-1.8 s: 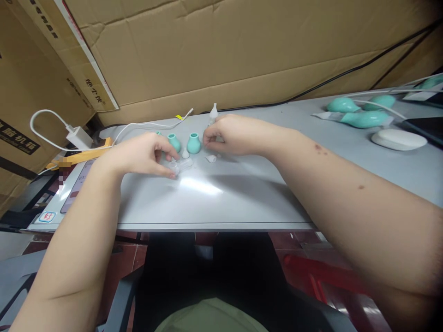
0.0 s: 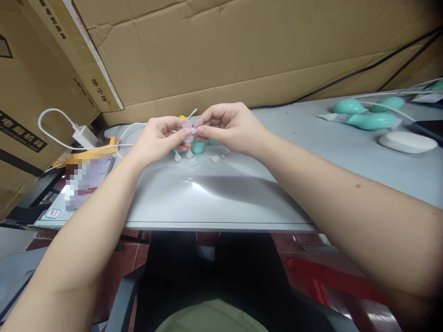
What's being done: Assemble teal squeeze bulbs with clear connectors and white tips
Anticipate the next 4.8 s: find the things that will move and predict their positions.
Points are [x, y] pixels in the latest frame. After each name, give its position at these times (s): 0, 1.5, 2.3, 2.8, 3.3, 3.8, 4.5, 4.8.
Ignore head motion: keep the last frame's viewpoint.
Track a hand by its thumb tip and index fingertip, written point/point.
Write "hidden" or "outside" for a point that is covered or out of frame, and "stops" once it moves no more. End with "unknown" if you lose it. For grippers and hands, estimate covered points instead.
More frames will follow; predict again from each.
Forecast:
clear tube connector: [188, 131] [191, 135] [196, 134] [195, 137] [192, 136] [192, 134] [207, 112] [209, 112]
left hand: [202, 127]/[193, 131] [208, 129]/[195, 141] [212, 139]/[196, 143] [202, 140]/[191, 143] [206, 139]/[194, 142] [205, 137]/[195, 140] [198, 140]/[196, 124] [199, 144]/[199, 139]
right hand: [186, 134]/[196, 131] [183, 139]/[199, 132] [186, 144]/[193, 137] [187, 142]/[195, 141] [191, 140]/[196, 140] [192, 138]/[196, 138] [201, 122]/[213, 117] [199, 118]/[212, 115]

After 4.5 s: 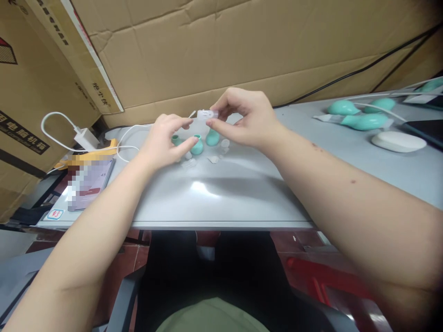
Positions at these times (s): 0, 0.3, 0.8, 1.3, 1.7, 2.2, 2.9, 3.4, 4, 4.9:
teal squeeze bulb: [197, 146] [198, 143] [141, 96] [179, 137] [180, 137] [182, 137] [182, 135] [182, 133] [182, 136] [179, 139]
clear tube connector: [205, 114] [207, 114] [217, 96] [201, 122] [196, 130] [197, 132] [197, 131] [196, 130] [196, 134] [195, 135]
left hand: [197, 141]/[195, 126] [198, 145]/[198, 141] [127, 87]/[132, 89] [188, 141]/[188, 132] [194, 139]/[190, 133] [191, 142]/[191, 135] [191, 138]/[193, 130] [192, 138]/[192, 131] [191, 142]/[194, 132] [191, 142]/[193, 132]
right hand: [199, 124]/[211, 119] [198, 120]/[210, 117] [211, 102]/[224, 97] [192, 128]/[207, 121] [190, 134]/[202, 126] [190, 138]/[201, 133] [190, 138]/[202, 132] [190, 138]/[202, 132] [190, 143]/[198, 137] [187, 144]/[197, 139]

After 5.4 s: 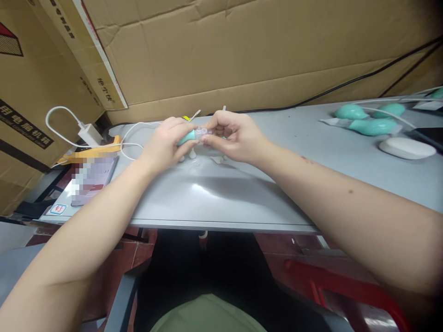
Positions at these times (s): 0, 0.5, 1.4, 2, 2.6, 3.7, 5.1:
teal squeeze bulb: [187, 137] [187, 141] [169, 122] [173, 130] [177, 134] [180, 141] [181, 143]
clear tube connector: [201, 134] [199, 138] [183, 110] [188, 120] [193, 126] [195, 136] [196, 140]
white nozzle tip: hidden hidden [180, 158] [205, 129] [208, 124] [206, 133] [205, 139]
left hand: [194, 141]/[197, 130] [196, 145]/[199, 134] [190, 117]/[182, 116] [192, 128]/[185, 126] [198, 136]/[189, 133] [197, 143]/[191, 143] [192, 145]/[189, 143]
right hand: [191, 143]/[204, 139] [193, 148]/[204, 143] [184, 153]/[181, 162] [197, 126]/[209, 122] [197, 127]/[206, 121] [196, 142]/[203, 131] [200, 141]/[197, 142]

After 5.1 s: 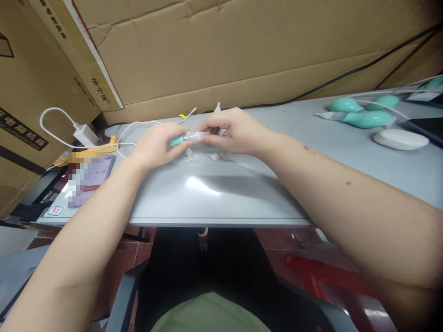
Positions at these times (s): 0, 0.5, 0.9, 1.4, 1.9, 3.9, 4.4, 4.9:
teal squeeze bulb: [177, 141] [175, 140] [177, 141] [186, 139] [200, 135] [200, 140] stops
clear tube connector: [192, 137] [190, 137] [190, 137] [191, 132] [208, 119] [202, 127] stops
white nozzle tip: [201, 136] [198, 135] [198, 136] [199, 131] [215, 102] [204, 116] stops
left hand: [188, 143]/[186, 141] [188, 142]/[185, 143] [188, 142]/[184, 141] [193, 135]/[186, 135] [185, 128]/[187, 114] [188, 162]/[194, 157] [182, 164]/[188, 165] [178, 168]/[188, 166]
right hand: [195, 139]/[193, 139] [198, 133]/[196, 137] [195, 135]/[204, 143] [188, 132]/[200, 141] [196, 108]/[208, 119] unknown

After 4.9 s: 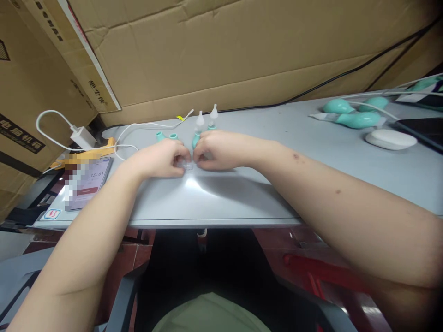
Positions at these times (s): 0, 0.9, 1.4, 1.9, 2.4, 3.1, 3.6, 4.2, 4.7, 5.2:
left hand: [175, 170]/[186, 167] [176, 167]/[182, 166] [181, 164]/[189, 163] [185, 164]/[188, 156] [182, 153]/[186, 152] [184, 139]/[179, 137] [186, 141]/[185, 131] [191, 140]/[194, 132] [189, 139]/[192, 136] [193, 141]/[191, 145]
right hand: [203, 160]/[201, 168] [203, 154]/[199, 162] [205, 152]/[200, 159] [200, 158]/[201, 169] [203, 153]/[200, 162] [197, 142]/[195, 144] [188, 139]/[196, 134] [189, 134]/[190, 134] [183, 137]/[194, 133] [183, 145]/[196, 137]

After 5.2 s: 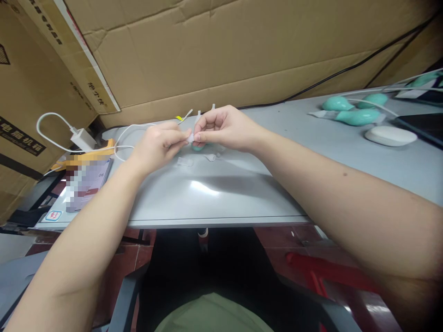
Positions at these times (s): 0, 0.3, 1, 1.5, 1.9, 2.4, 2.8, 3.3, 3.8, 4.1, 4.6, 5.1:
white nozzle tip: [191, 137] [192, 138] [194, 141] [194, 141] [194, 138] [186, 148] [187, 153] stops
clear tube connector: [186, 161] [186, 161] [186, 161] [186, 161] [186, 161] [186, 161] [186, 161] [186, 161] [189, 163] [189, 152] [192, 146] [188, 141]
left hand: [192, 141]/[191, 145] [194, 141]/[193, 144] [198, 145]/[193, 146] [194, 145]/[190, 149] [192, 141]/[194, 139] [183, 148]/[186, 151] [182, 151]/[187, 152] [184, 149]/[190, 149] [188, 165]/[191, 165] [189, 159]/[196, 154] [193, 155]/[199, 141] [187, 153]/[198, 140]
right hand: [183, 145]/[196, 137] [185, 145]/[195, 133] [194, 145]/[199, 138] [193, 147]/[199, 137] [193, 142]/[199, 133] [209, 145]/[209, 151] [208, 146]/[208, 153] [208, 146]/[204, 152] [222, 153]/[224, 161] [219, 153]/[218, 159] [221, 149]/[224, 156] [219, 152]/[223, 156]

